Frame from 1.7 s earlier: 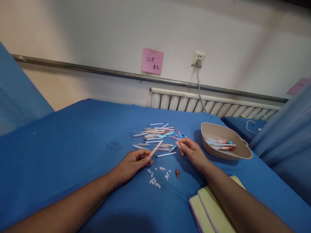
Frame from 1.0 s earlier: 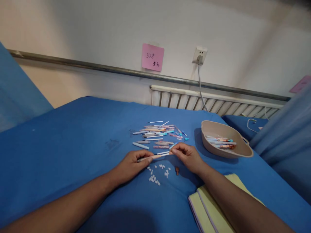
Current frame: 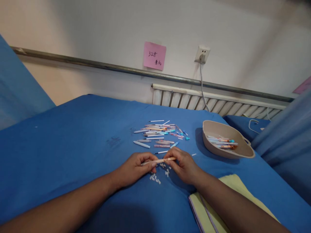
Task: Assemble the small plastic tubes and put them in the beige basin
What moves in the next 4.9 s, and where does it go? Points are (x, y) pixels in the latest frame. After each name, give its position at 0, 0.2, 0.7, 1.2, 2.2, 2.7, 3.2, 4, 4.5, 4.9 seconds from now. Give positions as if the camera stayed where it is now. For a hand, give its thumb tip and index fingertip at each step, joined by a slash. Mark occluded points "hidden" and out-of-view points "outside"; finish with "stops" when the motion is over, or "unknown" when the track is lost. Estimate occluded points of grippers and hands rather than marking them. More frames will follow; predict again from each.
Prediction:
pale pink pen barrel: (152, 162) (152, 162) (153, 159) (157, 160) (154, 162) (151, 150) (150, 149) (150, 151) (151, 151) (153, 154)
orange patterned pen tube: (169, 159) (169, 159) (170, 158) (169, 159) (169, 159) (159, 140) (160, 139) (160, 142) (162, 143) (164, 148)
small blue pen topper: hidden hidden hidden hidden hidden hidden hidden (181, 130) (180, 130) (179, 140)
left hand: (157, 163)/(160, 166) (157, 165)/(161, 165) (158, 162)/(157, 151) (157, 159)/(156, 163) (158, 165)/(156, 163) (155, 154)/(151, 152) (153, 152)/(154, 148) (153, 154)/(152, 152) (154, 153)/(152, 153) (155, 157)/(154, 157)
right hand: (167, 161)/(165, 161) (167, 162)/(165, 162) (168, 160)/(165, 159) (168, 161)/(164, 160) (166, 164)/(166, 161) (176, 161)/(180, 163) (173, 163)/(175, 163) (185, 134)/(182, 130) (183, 132)/(180, 129) (181, 140)/(180, 138)

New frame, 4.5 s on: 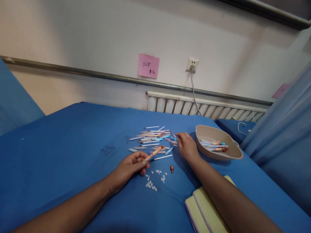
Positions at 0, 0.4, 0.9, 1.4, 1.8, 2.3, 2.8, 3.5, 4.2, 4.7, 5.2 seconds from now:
pale pink pen barrel: (148, 159) (150, 162) (151, 163) (151, 164) (151, 164) (151, 165) (152, 164) (192, 133) (209, 135) (208, 137) (212, 136)
orange patterned pen tube: (158, 150) (161, 154) (162, 158) (162, 157) (163, 158) (164, 160) (163, 159) (199, 126) (219, 135) (216, 136) (216, 141)
small blue pen topper: (175, 136) (174, 146) (174, 148) (172, 151) (172, 153) (173, 154) (174, 155) (208, 119) (226, 135) (223, 137) (223, 142)
left hand: (150, 160)/(149, 161) (152, 164)/(151, 164) (152, 166)/(152, 165) (153, 167)/(152, 166) (152, 166)/(151, 166) (152, 168)/(154, 167) (153, 167)/(154, 166) (195, 138)/(191, 138) (211, 137)/(209, 135) (209, 137)/(207, 134) (212, 134)/(212, 133)
right hand: (178, 138)/(175, 135) (176, 146)/(175, 143) (174, 149)/(173, 144) (173, 154)/(173, 148) (171, 154)/(174, 154) (171, 154)/(174, 167) (182, 148)/(172, 164) (177, 139)/(171, 152) unknown

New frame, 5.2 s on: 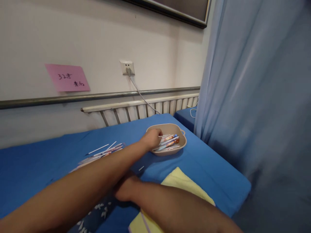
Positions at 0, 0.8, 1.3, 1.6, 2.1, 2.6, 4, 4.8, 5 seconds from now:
pink patterned pen tube: (118, 166) (118, 166) (118, 166) (113, 173) (107, 176) stops
left hand: (161, 138)/(162, 137) (67, 201)/(75, 196) (67, 201)/(73, 196) (66, 201)/(73, 197) (64, 201)/(72, 196) (65, 203)/(72, 198) stops

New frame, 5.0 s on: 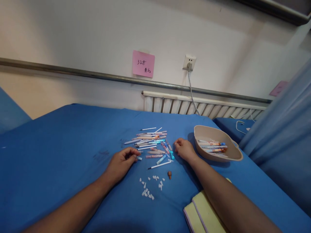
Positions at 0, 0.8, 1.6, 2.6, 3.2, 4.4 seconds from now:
short white plastic tube: hidden hidden (165, 144) (165, 147) (159, 149) (147, 148)
left hand: (137, 156)/(139, 155) (138, 156)/(140, 156) (139, 157)/(142, 157) (139, 159)/(144, 159) (139, 159)/(144, 157) (138, 155)/(143, 147)
right hand: (175, 143)/(174, 145) (171, 149)/(170, 149) (170, 147)/(167, 147) (169, 147)/(166, 148) (163, 149)/(161, 149) (153, 149)/(151, 149)

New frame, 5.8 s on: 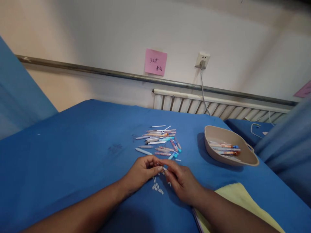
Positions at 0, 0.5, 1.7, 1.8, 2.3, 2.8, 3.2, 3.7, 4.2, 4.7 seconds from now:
light blue pen barrel: (144, 151) (144, 151) (146, 153) (146, 152) (147, 156) (142, 152) (132, 138) (130, 140) (151, 153) (150, 157)
white pen refill: (156, 142) (156, 142) (156, 142) (156, 142) (156, 142) (156, 142) (156, 142) (153, 144) (174, 150) (168, 155)
short white plastic tube: (164, 168) (169, 162) (175, 155) (174, 157) hidden hidden hidden hidden hidden hidden
left hand: (164, 169)/(162, 168) (145, 153)/(147, 151) (146, 153)/(147, 154) (146, 152)/(147, 153) (146, 157)/(148, 155) (144, 151)/(146, 149) (137, 139)/(135, 139) (138, 141)/(137, 140) (151, 153)/(154, 150) (153, 156)/(157, 152)
right hand: (168, 175)/(160, 162) (172, 166)/(166, 160) (175, 159)/(171, 154) (174, 160)/(170, 155) (172, 169)/(164, 165) (167, 167)/(163, 166) (163, 147)/(161, 146) (160, 148)/(159, 146) (179, 150)/(177, 153) (176, 154)/(174, 157)

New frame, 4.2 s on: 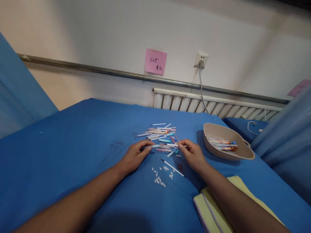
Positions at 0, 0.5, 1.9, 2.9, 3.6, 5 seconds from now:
light blue pen barrel: (153, 146) (152, 150) (146, 144) (148, 147) (148, 147) (163, 168)
white pen refill: (173, 168) (173, 168) (173, 168) (168, 156) (169, 154) hidden
white pen refill: (174, 145) (169, 150) (165, 154) (164, 157) stops
left hand: (152, 148)/(155, 146) (154, 151)/(158, 148) (149, 144)/(147, 143) (151, 148)/(150, 146) (151, 148)/(150, 146) (167, 170)/(168, 168)
right hand: (179, 145)/(177, 148) (176, 149)/(174, 151) (172, 156)/(170, 155) (174, 162)/(170, 159) (175, 158)/(170, 156) (173, 157)/(165, 149)

